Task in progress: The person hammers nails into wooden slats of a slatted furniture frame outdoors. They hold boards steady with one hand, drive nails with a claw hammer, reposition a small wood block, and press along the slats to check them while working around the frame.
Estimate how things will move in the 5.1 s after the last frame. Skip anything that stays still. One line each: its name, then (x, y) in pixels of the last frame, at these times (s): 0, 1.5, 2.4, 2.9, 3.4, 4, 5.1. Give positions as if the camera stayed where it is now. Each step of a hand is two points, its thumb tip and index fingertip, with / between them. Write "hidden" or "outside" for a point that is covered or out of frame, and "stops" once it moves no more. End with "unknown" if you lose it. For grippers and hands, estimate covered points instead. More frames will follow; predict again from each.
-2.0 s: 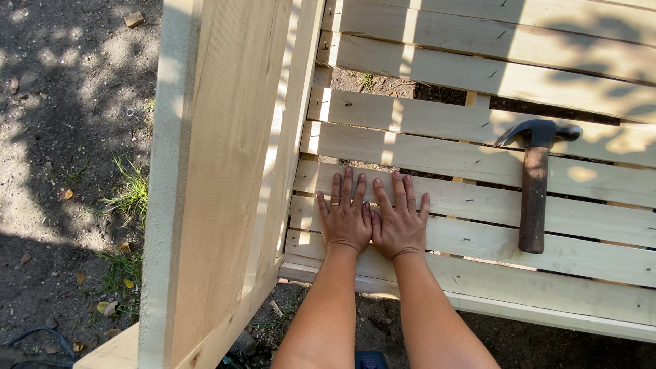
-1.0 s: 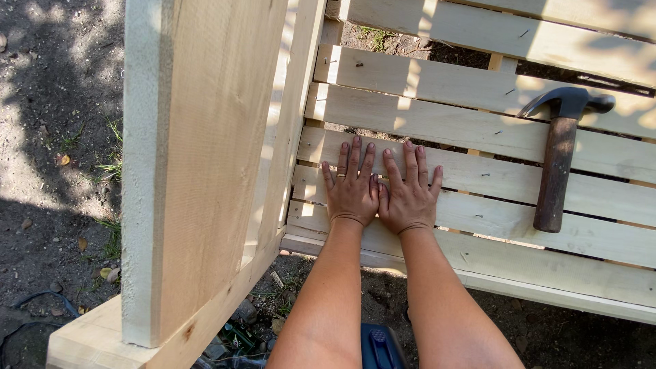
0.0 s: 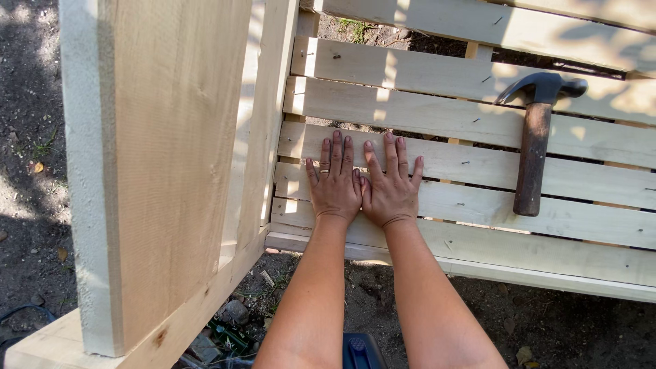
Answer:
claw hammer with wooden handle: (536, 128) (399, 85) (400, 82) (400, 82) (400, 82) (395, 77) (324, 179)
left hand: (358, 170)/(346, 137) (351, 168)/(339, 137) (357, 159)/(343, 127) (350, 168)/(324, 137) (363, 170)/(343, 139) (360, 170)/(347, 137) (363, 163)/(349, 130)
right hand: (364, 178)/(368, 143) (408, 119)/(429, 101) (368, 169)/(377, 132) (368, 167)/(375, 133) (368, 170)/(376, 137) (405, 118)/(425, 88) (344, 203)/(360, 194)

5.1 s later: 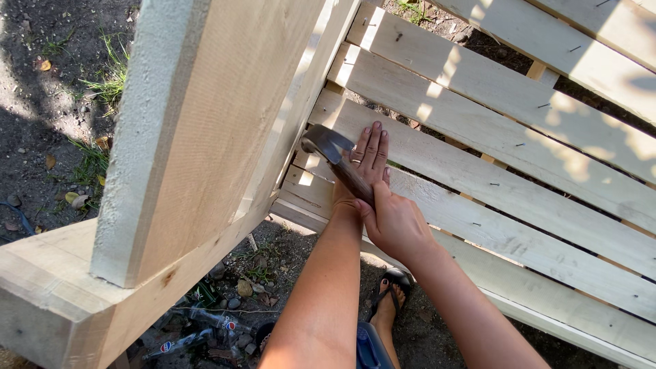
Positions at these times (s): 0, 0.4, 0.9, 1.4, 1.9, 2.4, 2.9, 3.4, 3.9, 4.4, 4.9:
claw hammer with wooden handle: (350, 176) (344, 166) (361, 161) (340, 163) (344, 168) (424, 96) (471, 87) stops
left hand: (387, 167)/(383, 130) (388, 166)/(386, 129) (384, 165)/(381, 131) (389, 158)/(387, 120) (384, 159)/(380, 122) (379, 164)/(377, 129) (375, 172)/(374, 137) (377, 152)/(381, 119) stops
right hand: (362, 205)/(379, 200) (358, 199)/(375, 194) (366, 193)/(383, 185) (360, 194)/(381, 191) (360, 195)/(379, 190) (429, 136)/(454, 127) (411, 163)/(430, 144) (399, 166)/(426, 143) stops

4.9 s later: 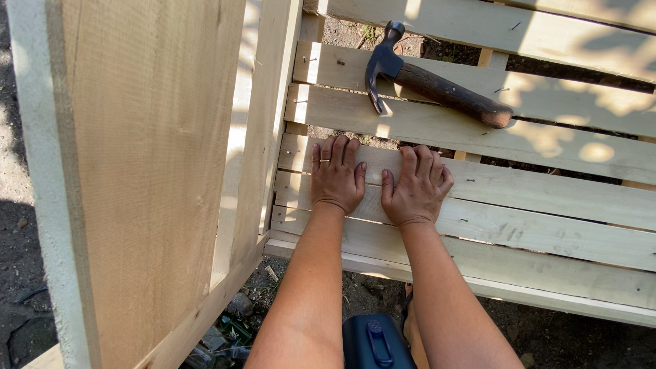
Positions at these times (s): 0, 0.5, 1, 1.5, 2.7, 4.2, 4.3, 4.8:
claw hammer with wooden handle: (426, 83) (426, 83) (426, 83) (426, 83) (428, 82) (333, 164) (335, 167) (319, 156)
pale wooden slat: (475, 181) (485, 185) (492, 187) (477, 181) (467, 173) stops
left hand: (364, 166)/(355, 141) (364, 167)/(355, 141) (367, 172)/(353, 144) (369, 169)/(354, 140) (368, 168)/(353, 142) (368, 158)/(356, 128) (369, 163)/(354, 139) (372, 162)/(359, 134)
right hand: (386, 174)/(404, 150) (386, 174)/(404, 150) (385, 176)/(402, 152) (385, 173)/(403, 148) (444, 112)/(459, 79) (339, 191)/(353, 169) (337, 188)/(353, 171) (340, 188)/(358, 179)

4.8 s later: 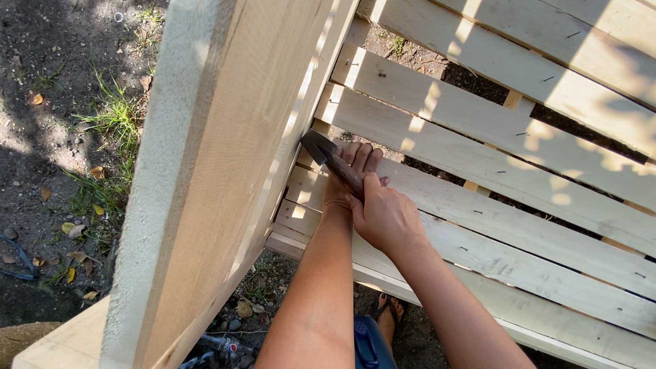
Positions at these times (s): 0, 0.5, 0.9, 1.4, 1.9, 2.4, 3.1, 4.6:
claw hammer with wooden handle: (343, 170) (360, 176) (475, 105) (498, 104) (498, 104) (498, 104) (498, 104) (471, 98)
pale wooden slat: (500, 173) (500, 173) (500, 173) (503, 174) (492, 174) (497, 175) (502, 174) (492, 147)
left hand: (383, 183)/(376, 153) (383, 178)/(376, 152) (373, 177)/(371, 147) (369, 182)/(369, 155) (385, 167)/(385, 126) (384, 172)/(384, 130) (398, 160)/(390, 128) (396, 153)/(389, 126)
right hand: (357, 205)/(374, 199) (361, 197)/(380, 196) (473, 140)/(493, 119) (409, 152)/(435, 131) (417, 150)/(427, 138) (411, 152)/(425, 145) (410, 153)/(425, 149) (465, 124)/(483, 121)

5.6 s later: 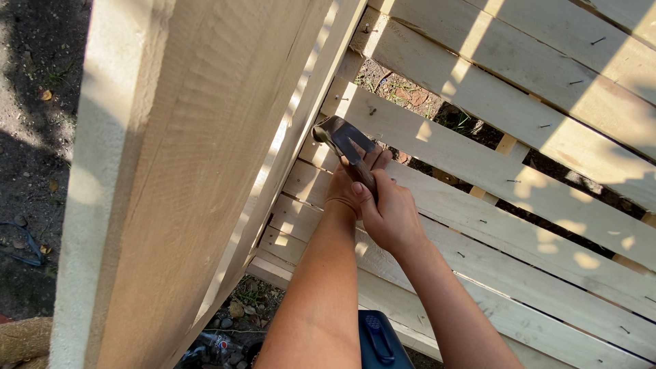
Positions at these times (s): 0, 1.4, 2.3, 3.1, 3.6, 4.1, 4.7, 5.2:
claw hammer with wooden handle: (359, 169) (341, 166) (543, 97) stops
pale wooden slat: (506, 179) (506, 179) (522, 185) (512, 189) (517, 198) (528, 202) (520, 195) (518, 192)
left hand: (384, 186)/(386, 153) (384, 172)/(384, 145) (388, 185)/(387, 155) (411, 145)/(418, 110) (416, 143)/(406, 129) stops
right hand: (357, 187)/(370, 189) (338, 184)/(362, 188) (423, 147)/(449, 125) (430, 145)/(440, 139) (432, 145)/(439, 147) (425, 147)/(439, 148) stops

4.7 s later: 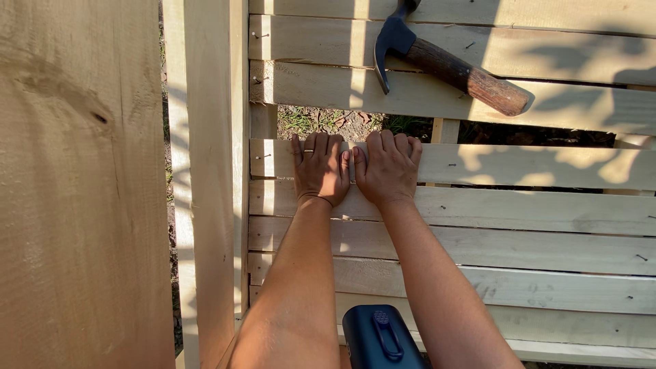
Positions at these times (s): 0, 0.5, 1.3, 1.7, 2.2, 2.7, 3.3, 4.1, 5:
claw hammer with wooden handle: (444, 67) (444, 67) (440, 56) (343, 142) (302, 173) (299, 159) (287, 147) (431, 1) (439, 11)
pale wooden slat: (458, 100) (458, 100) (458, 100) (458, 100) (458, 100) (458, 100) (458, 100) (458, 100) (470, 90)
left hand: (346, 151)/(339, 138) (346, 150)/(338, 142) (346, 150)/(338, 142) (346, 156)/(334, 142) (347, 148)/(337, 141) (344, 155)/(341, 147) (345, 142)/(335, 137) (344, 150)/(342, 126) (322, 95)/(325, 76)
right hand: (358, 147)/(371, 144) (358, 147)/(372, 147) (445, 83)/(453, 48) (349, 172)/(363, 158) (314, 193)/(323, 175) (300, 176)/(316, 157) (301, 168)/(315, 151) (442, 30)/outside (346, 95)/(346, 77)

